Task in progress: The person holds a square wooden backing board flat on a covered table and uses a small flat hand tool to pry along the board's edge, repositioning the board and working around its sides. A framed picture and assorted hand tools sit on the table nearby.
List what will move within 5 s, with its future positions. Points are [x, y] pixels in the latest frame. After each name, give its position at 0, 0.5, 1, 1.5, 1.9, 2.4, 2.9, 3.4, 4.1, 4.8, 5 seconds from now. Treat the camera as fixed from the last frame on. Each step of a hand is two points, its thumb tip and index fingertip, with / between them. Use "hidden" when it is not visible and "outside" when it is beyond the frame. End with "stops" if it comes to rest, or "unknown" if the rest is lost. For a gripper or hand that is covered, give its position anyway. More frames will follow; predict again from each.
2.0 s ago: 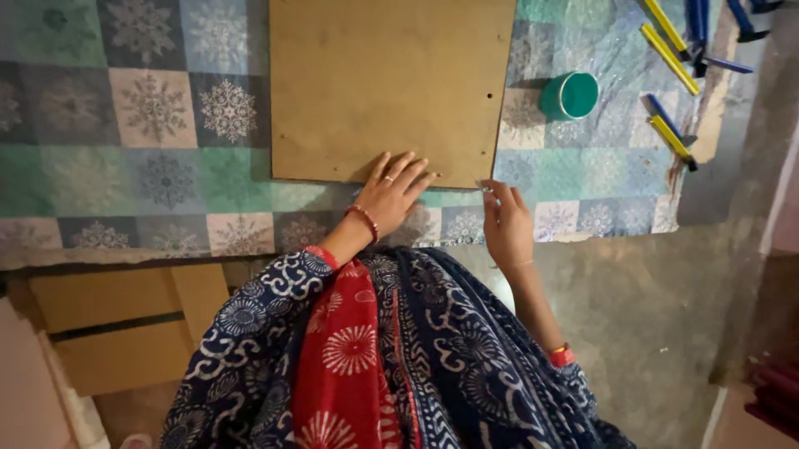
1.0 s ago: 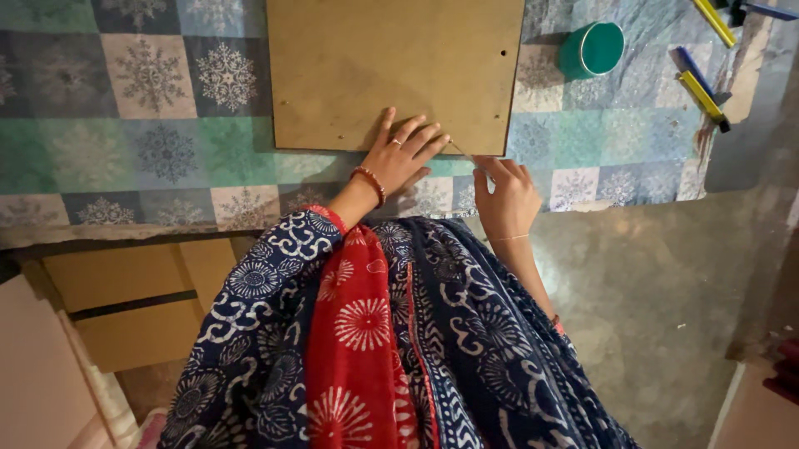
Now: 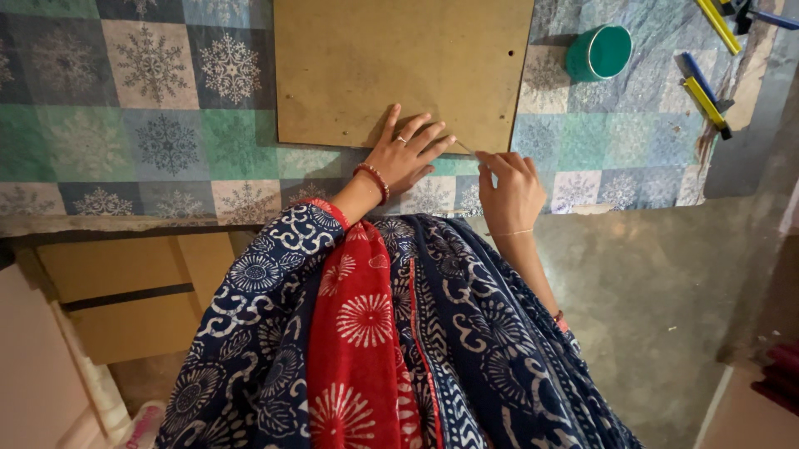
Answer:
small thin screwdriver: [478, 157] [482, 147] [480, 146] [479, 142] stops
right hand: [485, 166]/[480, 155] [494, 154]/[481, 145] [494, 154]/[480, 147] [495, 153]/[479, 145] [496, 152]/[479, 144] [487, 154]/[477, 146] [488, 155]/[478, 146] [491, 152]/[478, 143] [493, 147]/[487, 142] [481, 145]/[500, 147] [479, 142]/[498, 132]

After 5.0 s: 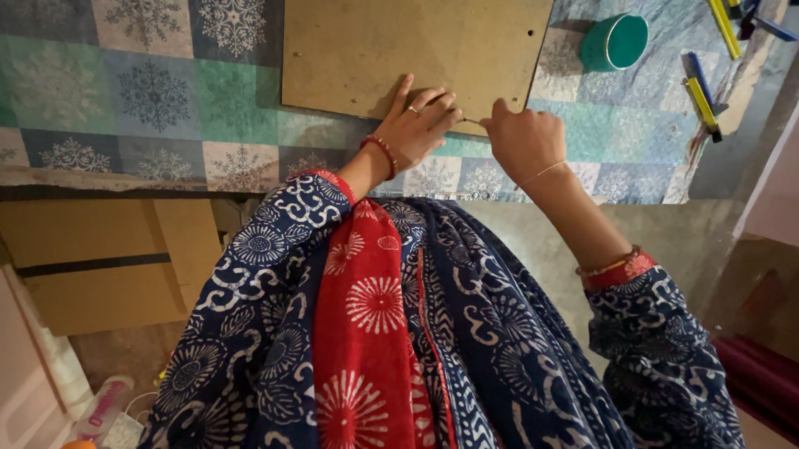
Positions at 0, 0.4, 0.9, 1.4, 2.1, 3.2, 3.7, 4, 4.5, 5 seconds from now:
small thin screwdriver: [482, 122] [486, 122] [484, 122] [550, 104] [540, 118] stops
left hand: [439, 142]/[456, 113] [441, 141]/[457, 114] [441, 141]/[458, 114] [440, 148]/[462, 119] [484, 144]/[506, 103] stops
right hand: [482, 126]/[501, 117] [493, 132]/[501, 130] [486, 123]/[508, 133] [555, 112]/[560, 108] [544, 128]/[548, 118] stops

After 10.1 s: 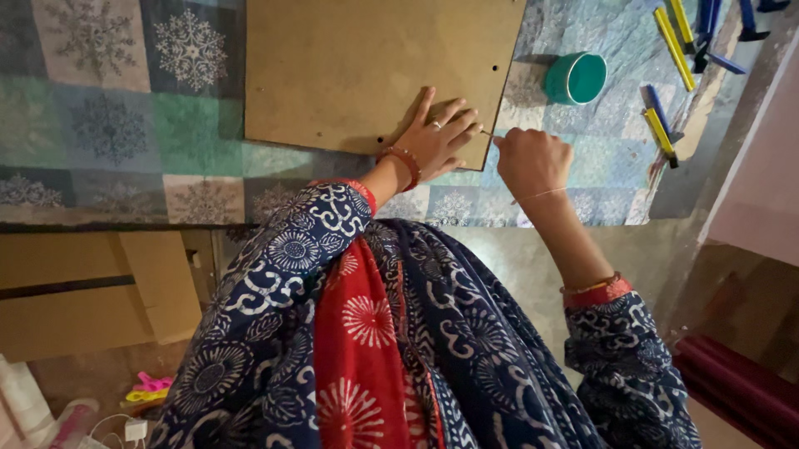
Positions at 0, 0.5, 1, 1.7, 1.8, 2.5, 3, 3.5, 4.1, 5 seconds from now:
small thin screwdriver: [497, 138] [535, 106] [536, 47] [529, 40] [530, 40] [523, 33] stops
left hand: [463, 164]/[482, 123] [454, 176]/[473, 144] [486, 89]/[493, 33] [489, 95]/[497, 40] [490, 95]/[498, 40] [492, 93]/[502, 35] stops
right hand: [498, 141]/[514, 153] [529, 105]/[535, 98] [539, 58]/[539, 43] [535, 52]/[533, 38] [535, 52]/[534, 38] [534, 46]/[535, 38] [525, 41]/[541, 33] [545, 35]/[539, 29] stops

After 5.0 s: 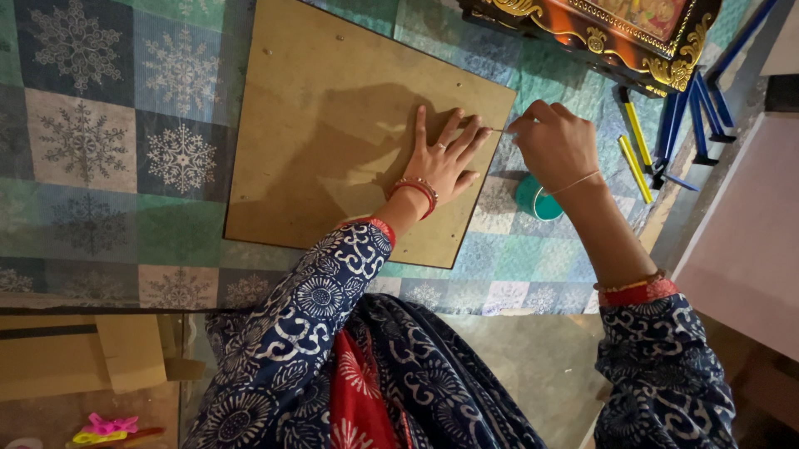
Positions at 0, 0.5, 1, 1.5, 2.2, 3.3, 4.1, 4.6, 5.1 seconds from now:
small thin screwdriver: [507, 131] [505, 129] [503, 129] [504, 128] [506, 128] [491, 93] stops
left hand: [477, 175]/[487, 126] [478, 175]/[489, 126] [481, 173]/[489, 119] [482, 172]/[489, 117] [482, 173]/[487, 118] [465, 129]/[464, 72] stops
right hand: [519, 139]/[513, 133] [516, 141]/[515, 133] [510, 138]/[519, 124] [510, 132]/[525, 129] [513, 141]/[523, 129] [494, 104]/[495, 96] [499, 97]/[491, 90] stops

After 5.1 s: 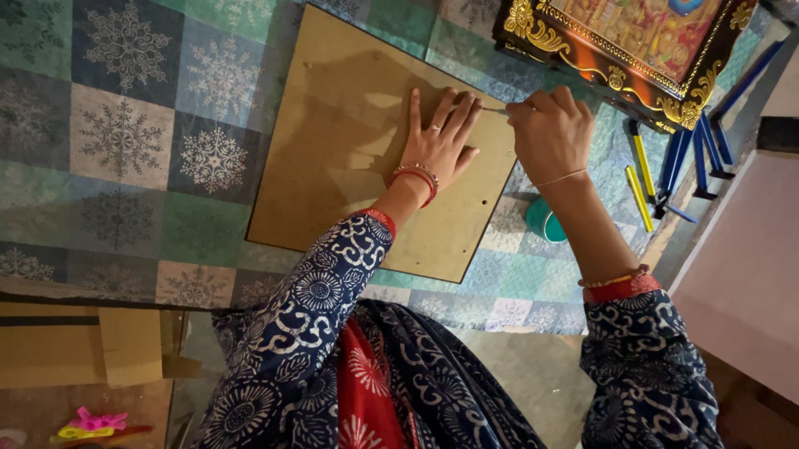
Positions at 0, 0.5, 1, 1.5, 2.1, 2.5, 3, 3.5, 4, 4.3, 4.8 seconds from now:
small thin screwdriver: [504, 111] [505, 112] [499, 106] [497, 103] [502, 92] [505, 97] [439, 70] [435, 81] [430, 78] stops
left hand: [476, 150]/[478, 99] [476, 150]/[479, 98] [478, 139]/[482, 97] [477, 143]/[480, 96] [382, 157]/[375, 111] [366, 156]/[362, 109] [412, 113]/[406, 53] [412, 112]/[406, 59] [404, 103]/[409, 65] [402, 104]/[409, 68] [397, 103]/[406, 69]
right hand: [515, 119]/[509, 112] [515, 119]/[510, 113] [508, 118]/[512, 108] [496, 99]/[519, 106] [503, 91]/[517, 84] [502, 88]/[528, 83] [446, 75]/[443, 67] [443, 94]/[445, 84] [438, 85]/[439, 83] stops

